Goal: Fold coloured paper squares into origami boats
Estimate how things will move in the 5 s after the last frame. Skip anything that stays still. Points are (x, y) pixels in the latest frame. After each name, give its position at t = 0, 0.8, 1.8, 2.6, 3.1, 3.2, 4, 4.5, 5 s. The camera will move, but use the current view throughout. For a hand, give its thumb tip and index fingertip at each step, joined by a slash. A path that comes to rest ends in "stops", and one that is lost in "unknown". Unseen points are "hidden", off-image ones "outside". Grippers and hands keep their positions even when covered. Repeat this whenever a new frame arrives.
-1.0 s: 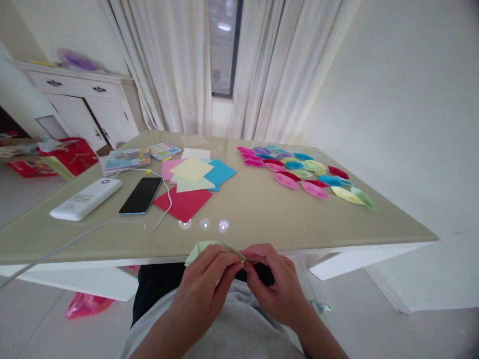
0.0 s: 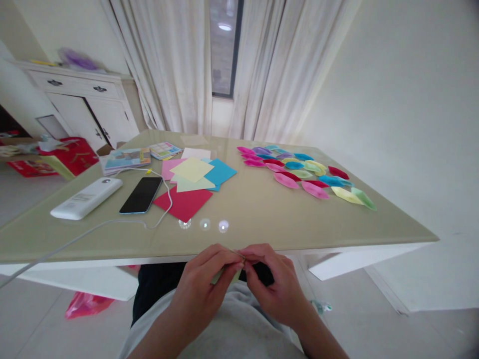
light green origami paper boat: (223, 275) (227, 276) (228, 281) (229, 277) (228, 252) (229, 250) (234, 248) stops
left hand: (236, 262)/(245, 266) (237, 261)/(237, 264) (237, 262)/(239, 262) (232, 260)/(234, 263) (205, 266)/(206, 258) (207, 260)/(207, 261) (218, 258)/(224, 264) (216, 260)/(224, 260) (218, 264)/(223, 265)
right hand: (248, 267)/(240, 256) (243, 264)/(248, 252) (241, 270)/(249, 253) (246, 267)/(242, 266) (262, 248)/(259, 250) (261, 248)/(258, 248) (247, 257)/(241, 265) (245, 263)/(239, 267) (250, 255)/(251, 266)

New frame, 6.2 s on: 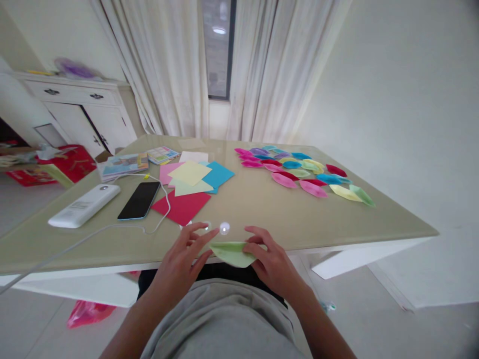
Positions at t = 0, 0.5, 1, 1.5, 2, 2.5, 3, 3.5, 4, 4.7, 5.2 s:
light green origami paper boat: (233, 253) (235, 245) (232, 242) (232, 240) (232, 240) (233, 240) (230, 238) (229, 236) (228, 246) (228, 259) (229, 263)
left hand: (209, 250)/(220, 236) (215, 246)/(219, 246) (215, 249)/(220, 247) (218, 243)/(220, 242) (219, 244)/(221, 242) (215, 249)/(224, 244) (213, 247)/(222, 245) (218, 245)/(223, 242) (213, 249)/(221, 249) (216, 257)/(217, 268) (216, 266)/(217, 274)
right hand: (256, 256)/(243, 255) (250, 250)/(241, 243) (249, 247)/(243, 246) (249, 242)/(244, 245) (245, 241)/(245, 244) (243, 245)/(244, 245) (243, 245)/(239, 243) (243, 241)/(238, 238) (241, 253)/(239, 249) (239, 269)/(239, 262) (247, 259)/(240, 265)

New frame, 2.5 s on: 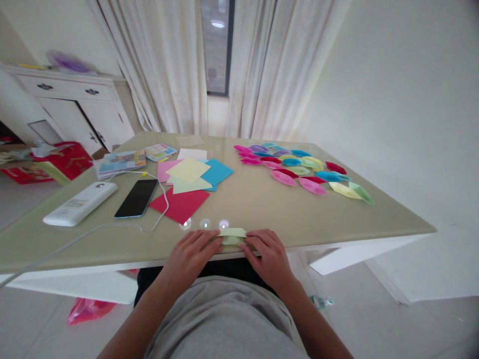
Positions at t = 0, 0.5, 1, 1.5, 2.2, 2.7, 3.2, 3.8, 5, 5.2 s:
light green origami paper boat: (232, 237) (229, 236) (228, 234) (227, 243) (227, 256) (228, 260) stops
left hand: (214, 246)/(223, 242) (212, 244)/(221, 243) (217, 243)/(222, 240) (212, 247)/(220, 247) (215, 254)/(216, 265) (215, 263)/(216, 271) (219, 268)/(225, 275) (212, 261)/(211, 273) stops
right hand: (242, 242)/(244, 243) (242, 242)/(238, 240) (242, 238)/(237, 235) (240, 250)/(238, 247) (238, 267)/(238, 260) (247, 256)/(239, 262) (239, 264)/(239, 271) (241, 264)/(243, 264) (239, 265)/(240, 272) (242, 262)/(244, 271)

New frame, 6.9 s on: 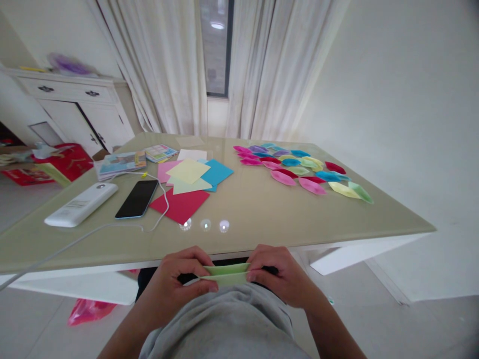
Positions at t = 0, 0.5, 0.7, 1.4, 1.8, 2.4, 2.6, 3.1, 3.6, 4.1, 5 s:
light green origami paper boat: (227, 275) (226, 276) (227, 281) (218, 295) (221, 283) (220, 287) (215, 289) (217, 281) (218, 287) (224, 288) (225, 291)
left hand: (216, 281)/(210, 287) (216, 280)/(211, 289) (214, 287)/(204, 294) (180, 300)/(187, 295) (196, 299)/(197, 284) (183, 299)/(191, 279) (167, 295)/(182, 276) (183, 277)/(189, 265) (188, 269)/(190, 263) (201, 269)/(206, 266) (221, 280)/(225, 275)
right hand: (245, 274)/(247, 284) (237, 288)/(242, 288) (239, 289)/(245, 291) (255, 281)/(252, 284) (252, 259)/(250, 268) (255, 270)/(251, 273) (255, 273)/(247, 278) (252, 268)/(246, 275) (244, 300)/(244, 296) (243, 313)/(241, 289) (226, 285)/(228, 283)

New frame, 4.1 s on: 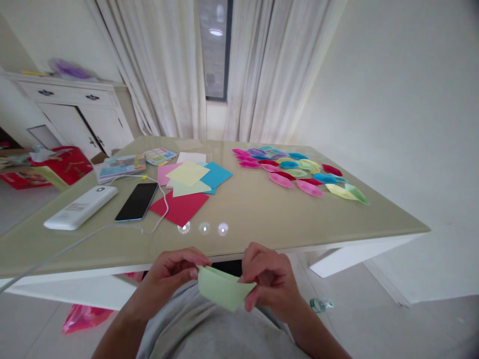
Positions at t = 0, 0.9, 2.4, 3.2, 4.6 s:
light green origami paper boat: (224, 288) (225, 291) (232, 291) (230, 292) (226, 276)
left hand: (200, 270)/(205, 267) (221, 280)/(225, 275) (221, 281)/(223, 283) (223, 282)/(224, 284) (202, 285)/(205, 283)
right hand: (242, 311)/(241, 289) (226, 285)/(228, 283) (227, 278)/(226, 284) (227, 282)/(226, 286) (252, 277)/(250, 280)

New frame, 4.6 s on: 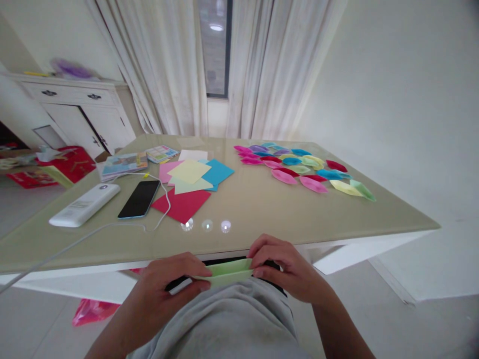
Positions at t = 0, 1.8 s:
light green origami paper boat: (228, 272) (356, 185)
left hand: (204, 281)/(208, 279) (199, 256)/(202, 236)
right hand: (255, 274)/(253, 277) (362, 202)/(354, 196)

